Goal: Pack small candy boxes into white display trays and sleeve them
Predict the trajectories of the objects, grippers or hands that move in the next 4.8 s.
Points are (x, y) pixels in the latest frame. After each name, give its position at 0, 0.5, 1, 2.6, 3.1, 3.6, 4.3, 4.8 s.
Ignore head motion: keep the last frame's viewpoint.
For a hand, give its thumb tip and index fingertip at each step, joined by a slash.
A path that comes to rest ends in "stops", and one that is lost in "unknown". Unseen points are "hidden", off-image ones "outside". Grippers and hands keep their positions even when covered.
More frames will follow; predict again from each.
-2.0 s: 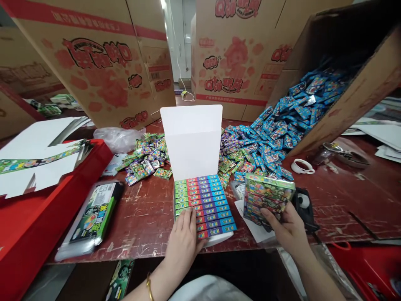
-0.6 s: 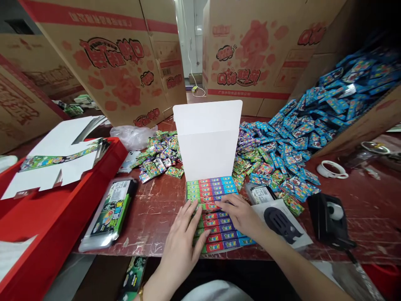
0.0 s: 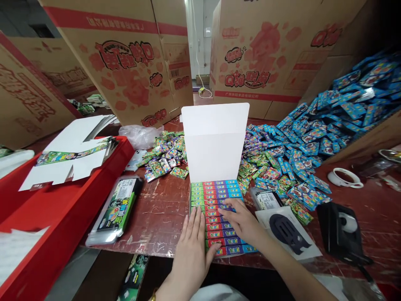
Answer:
white display box with green printed lid: (217, 194) (218, 199) (224, 226) (220, 243) (225, 193) (226, 189) (226, 189) (230, 195)
right hand: (230, 216)/(218, 211) (248, 209)/(242, 199) (265, 174)/(241, 179) (262, 286)/(260, 259) (258, 209)/(252, 170) (384, 243)/(368, 248) (377, 276)/(363, 275) (310, 215)/(280, 197)

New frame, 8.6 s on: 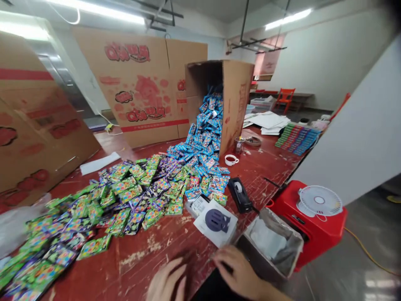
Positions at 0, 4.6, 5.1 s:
left hand: (185, 273)/(184, 260) outside outside
right hand: (218, 261)/(214, 263) outside (141, 260)/(135, 269)

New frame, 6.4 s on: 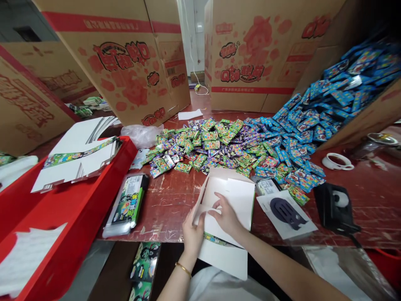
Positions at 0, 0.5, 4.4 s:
left hand: (205, 214)/(201, 207) (201, 214)/(197, 202) outside
right hand: (211, 211)/(211, 196) (232, 183)/(220, 179) outside

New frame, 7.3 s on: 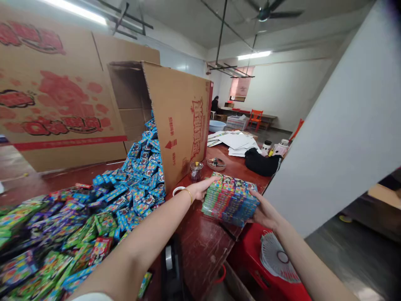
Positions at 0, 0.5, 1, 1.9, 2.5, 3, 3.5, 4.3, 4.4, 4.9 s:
large stack of multicolored candy boxes: (230, 199) (218, 262) hidden hidden hidden hidden hidden hidden hidden hidden
flat pack of small candy boxes: hidden hidden (157, 290) (157, 290) (215, 212) (221, 218) (192, 242) hidden hidden hidden
left hand: (222, 177)/(224, 193) outside/(180, 222) unknown

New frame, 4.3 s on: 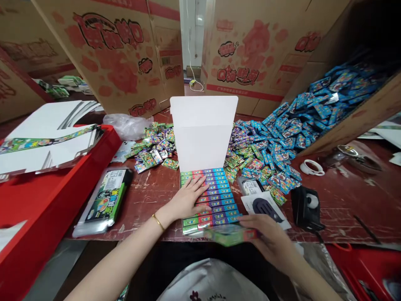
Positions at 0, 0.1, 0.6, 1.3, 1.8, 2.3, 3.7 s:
flat pack of small candy boxes: (231, 234) (251, 218) (272, 206) (272, 211) (266, 212) (262, 198) (217, 224)
left hand: (211, 210)/(210, 186) (219, 216)/(215, 191) (210, 225)/(227, 213) (218, 224)/(238, 212) (214, 225)/(231, 212) (211, 225)/(210, 201) (199, 226)/(177, 195)
right hand: (250, 232)/(241, 225) (267, 228)/(262, 219) (283, 222)/(282, 214) (284, 225)/(282, 214) (278, 224)/(274, 213) (270, 218)/(272, 208) (212, 196)/(200, 186)

